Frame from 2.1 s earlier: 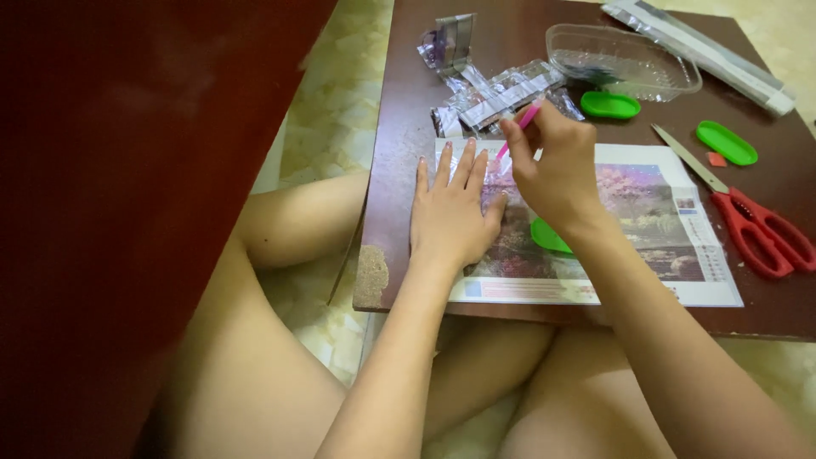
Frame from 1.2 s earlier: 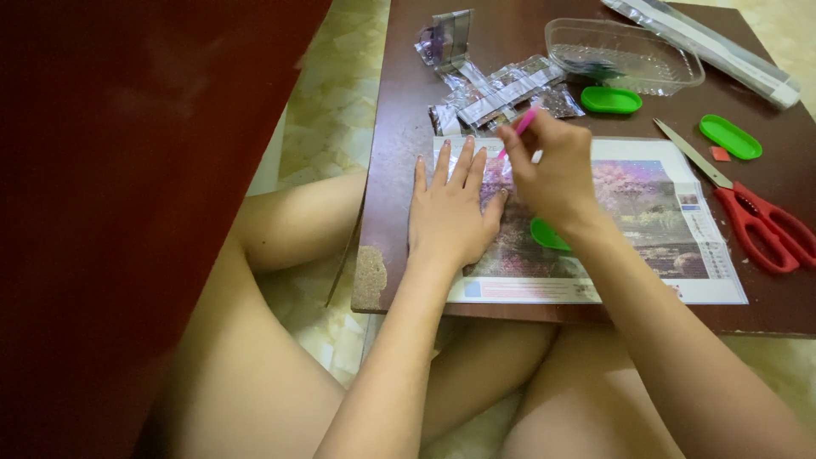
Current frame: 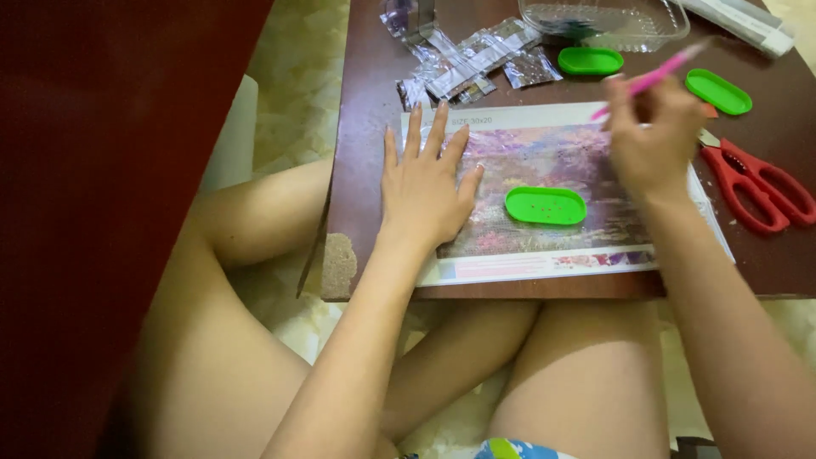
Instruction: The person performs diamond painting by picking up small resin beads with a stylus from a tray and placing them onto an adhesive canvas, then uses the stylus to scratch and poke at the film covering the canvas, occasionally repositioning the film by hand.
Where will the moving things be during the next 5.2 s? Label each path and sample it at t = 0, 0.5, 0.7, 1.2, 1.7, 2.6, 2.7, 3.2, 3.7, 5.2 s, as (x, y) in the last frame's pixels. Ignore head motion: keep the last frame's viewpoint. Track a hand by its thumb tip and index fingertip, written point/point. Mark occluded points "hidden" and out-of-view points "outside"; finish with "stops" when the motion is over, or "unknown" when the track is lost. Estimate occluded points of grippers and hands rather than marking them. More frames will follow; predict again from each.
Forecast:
pink stylus pen: (648, 80) (638, 99) (618, 104) (608, 106) (606, 101) (617, 151) (600, 176) (593, 209) (574, 179) (564, 161)
green oval bead tray: (546, 205) (546, 205) (546, 205) (546, 205) (546, 205) (546, 205) (546, 205) (538, 208) (516, 179) (485, 203)
diamond painting canvas with clear cover film: (556, 189) (556, 189) (556, 189) (556, 189) (556, 189) (547, 186) (549, 186) (542, 201) stops
left hand: (478, 169)/(461, 127) (508, 159)/(505, 122) (506, 160)/(508, 128) (503, 159)/(512, 120) (508, 165)/(503, 134) (420, 143)/(401, 102) (421, 144)/(407, 96) (438, 121)/(442, 118) (432, 224)/(444, 206) (437, 197)/(413, 153)
right hand: (614, 80)/(613, 95) (604, 102)/(606, 109) (591, 108)/(599, 112) (584, 110)/(590, 115) (576, 109)/(584, 118) (570, 151)/(569, 131) (542, 220)/(555, 159) (550, 237)/(557, 187) (527, 214)/(536, 158) (550, 166)/(545, 127)

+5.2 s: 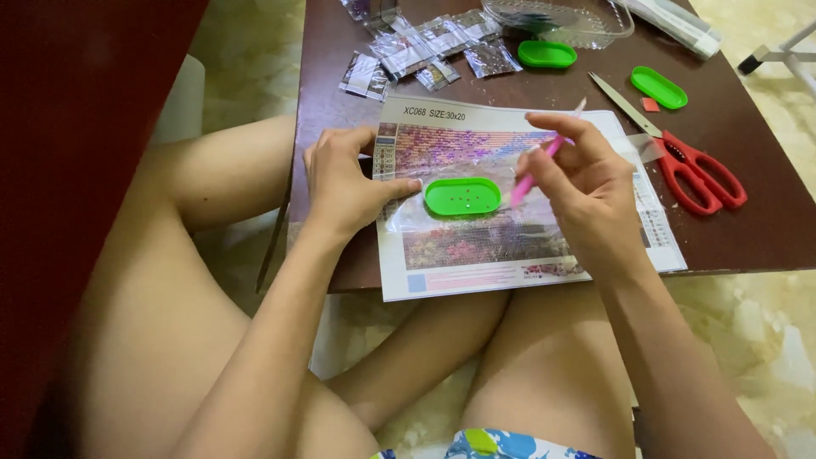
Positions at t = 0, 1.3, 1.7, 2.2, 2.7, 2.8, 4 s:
pink stylus pen: (546, 157) (534, 155) (516, 105) (502, 108) (496, 110) (494, 112) (524, 116)
right hand: (532, 160)/(528, 120) (492, 160)/(494, 170) (472, 109)/(479, 116) (463, 113)/(468, 120) (458, 116)/(464, 122) (455, 116)/(463, 124) (492, 113)/(488, 122)

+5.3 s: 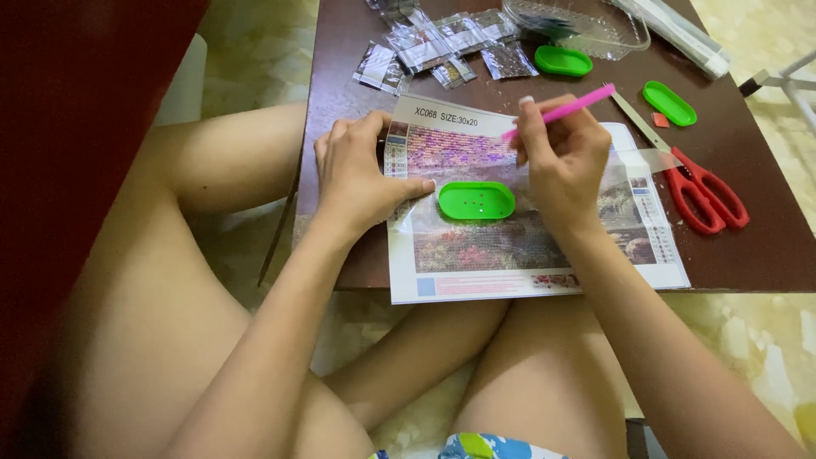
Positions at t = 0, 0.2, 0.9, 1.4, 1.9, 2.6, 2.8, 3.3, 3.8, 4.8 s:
pink stylus pen: (556, 113) (547, 160) (537, 174) (546, 115) (527, 109) (539, 107) (570, 123) (576, 180) (572, 164) (556, 168)
green oval bead tray: (477, 200) (477, 200) (477, 200) (477, 200) (477, 200) (477, 200) (477, 200) (477, 200) (500, 173) (474, 202)
right hand: (526, 102)/(516, 122) (519, 147)/(508, 165) (504, 166)/(503, 182) (516, 109)/(510, 123) (498, 104)/(496, 119) (510, 98)/(505, 116) (537, 110)/(528, 129) (543, 165)/(528, 171) (507, 191)/(532, 150) (518, 161)/(513, 140)

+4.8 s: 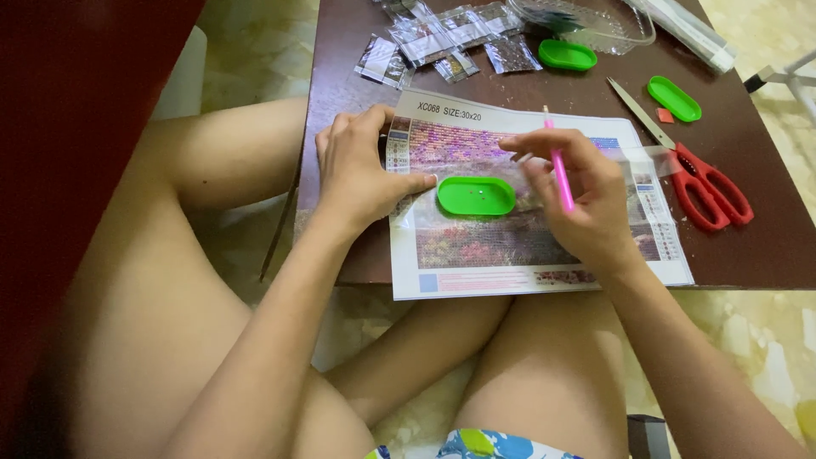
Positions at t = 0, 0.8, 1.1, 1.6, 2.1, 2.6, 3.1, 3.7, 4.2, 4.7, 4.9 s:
pink stylus pen: (558, 163) (568, 162) (567, 163) (547, 100) (532, 107) (524, 108) (550, 172) (547, 170) (539, 109) (531, 112) (529, 113)
right hand: (521, 156)/(516, 135) (543, 153)/(529, 171) (540, 153)/(526, 176) (515, 99)/(513, 109) (506, 100)/(496, 121) (493, 103)/(491, 122) (521, 168)/(514, 184) (515, 163)/(507, 178) (509, 98)/(504, 118) (501, 103)/(498, 121) (500, 102)/(496, 123)

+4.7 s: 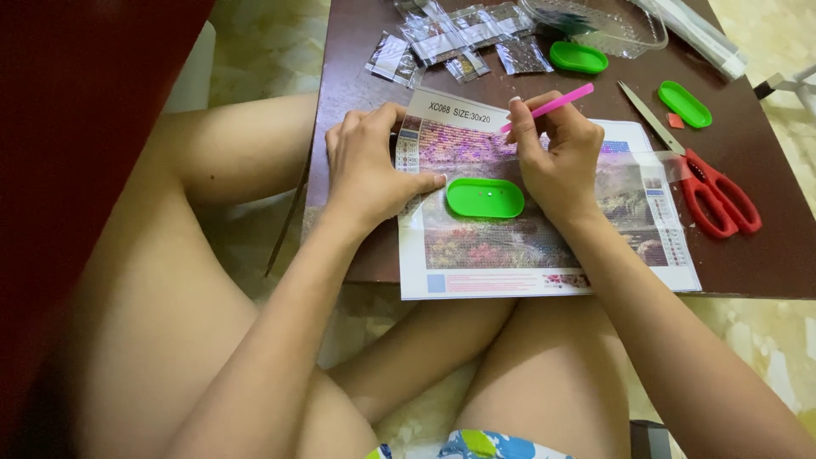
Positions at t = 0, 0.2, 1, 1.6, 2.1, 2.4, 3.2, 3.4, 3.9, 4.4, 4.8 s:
pink stylus pen: (544, 110) (542, 110) (580, 103) (584, 190) (577, 192) (559, 198) (574, 173) (570, 177) (587, 158) (561, 106) (554, 108)
green oval bead tray: (485, 198) (485, 198) (485, 198) (499, 186) (498, 187) (489, 201) stops
right hand: (515, 100)/(510, 118) (513, 100)/(509, 120) (551, 91)/(541, 91) (520, 211)/(536, 164) (521, 216)/(537, 171) (514, 228)/(526, 183) (538, 169)/(525, 181) (538, 174)/(528, 184) (553, 152)/(539, 164) (527, 105)/(524, 111) (521, 109)/(520, 116)

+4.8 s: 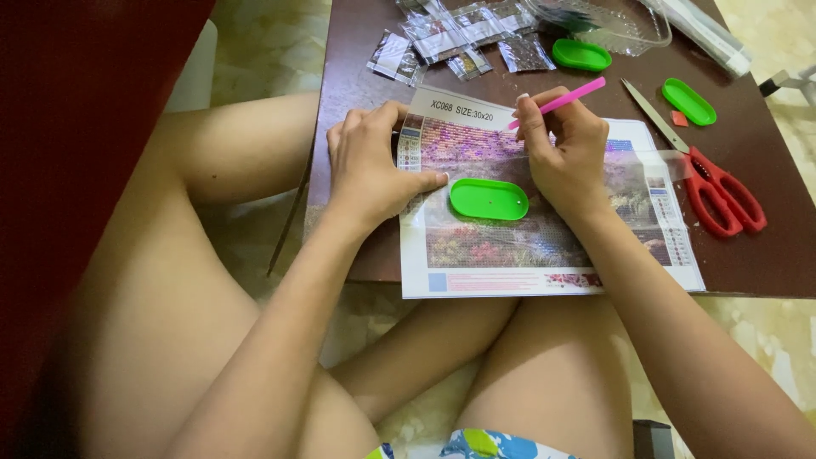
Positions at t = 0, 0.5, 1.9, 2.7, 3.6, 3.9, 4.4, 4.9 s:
pink stylus pen: (555, 105) (562, 105) (566, 196) (559, 174) (565, 111) (552, 109) (560, 108) (557, 171)
right hand: (522, 105)/(520, 113) (535, 93)/(524, 109) (515, 223)/(535, 183) (526, 167)/(515, 186) (532, 103)/(516, 121) (523, 103)/(509, 122) (530, 101)/(515, 120) (527, 161)/(517, 185)

